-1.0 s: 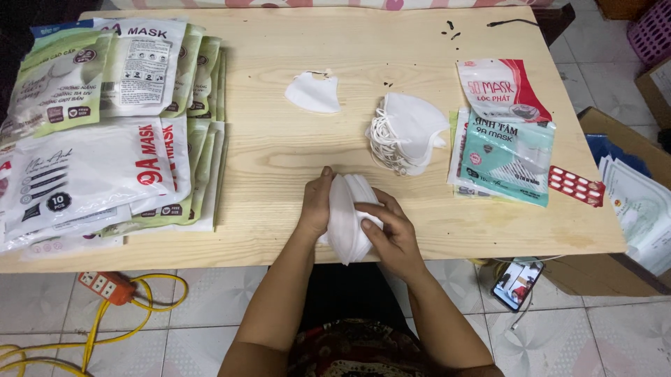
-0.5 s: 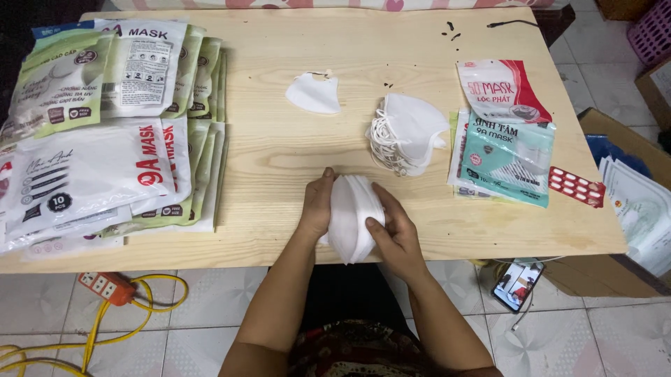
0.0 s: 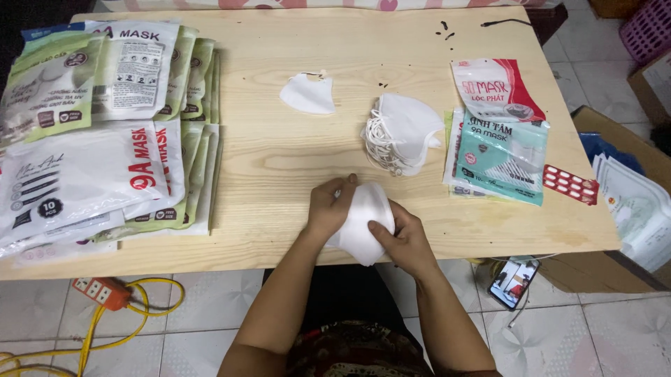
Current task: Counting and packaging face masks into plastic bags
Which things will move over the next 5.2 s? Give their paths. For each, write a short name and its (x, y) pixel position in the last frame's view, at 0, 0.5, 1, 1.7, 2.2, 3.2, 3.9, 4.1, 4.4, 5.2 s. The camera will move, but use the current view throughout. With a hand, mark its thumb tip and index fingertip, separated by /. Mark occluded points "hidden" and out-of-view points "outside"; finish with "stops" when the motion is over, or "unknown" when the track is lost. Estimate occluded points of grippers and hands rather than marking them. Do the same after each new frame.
stack of white face masks: (363, 221) (361, 201) (286, 196) (290, 197) (247, 214) (426, 224) (432, 221) (434, 220) (433, 221) (429, 224)
red and white plastic mask bag: (496, 90) (496, 90) (496, 90) (488, 80) (393, 211) (302, 207) (294, 176) (326, 227) (296, 208) (317, 218)
left hand: (353, 176)/(356, 190) (361, 242)/(359, 235) (294, 203)/(287, 194) (298, 209)/(305, 214) (261, 227)/(262, 221) (328, 239)/(317, 244) (255, 214)/(263, 205) (294, 253)/(307, 255) (264, 245)/(273, 240) (342, 221)/(334, 203)
right hand: (372, 223)/(375, 194) (388, 210)/(395, 195) (476, 163)/(473, 156) (528, 104)/(525, 105) (395, 204)/(384, 153) (436, 240)/(444, 219) (444, 227)/(445, 228) (443, 228)/(445, 222) (447, 232)/(446, 230) (440, 237)/(443, 220)

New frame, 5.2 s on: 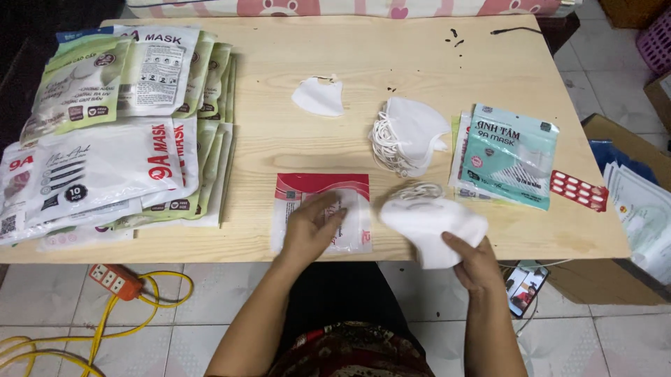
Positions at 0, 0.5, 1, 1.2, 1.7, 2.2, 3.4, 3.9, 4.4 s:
stack of white face masks: (433, 223) (405, 264) (418, 226) (411, 221) (380, 229) (371, 239) (363, 202) (361, 195) (359, 203)
red and white plastic mask bag: (322, 213) (321, 212) (320, 211) (315, 206) (308, 207) (318, 206) (356, 180) (355, 176) (352, 187)
left hand: (346, 216)/(339, 199) (379, 251)/(378, 233) (367, 214)/(352, 181) (353, 212)/(347, 184) (336, 207)/(334, 199) (349, 212)/(350, 203) (349, 227)/(328, 204) (338, 232)/(341, 220) (337, 237)/(341, 225)
right hand: (443, 237)/(447, 220) (422, 269)/(418, 246) (430, 243)/(435, 221) (422, 238)/(426, 217) (391, 237)/(394, 219) (370, 244)/(372, 234) (383, 227)/(389, 223) (383, 221)/(392, 222) (382, 233)/(383, 227)

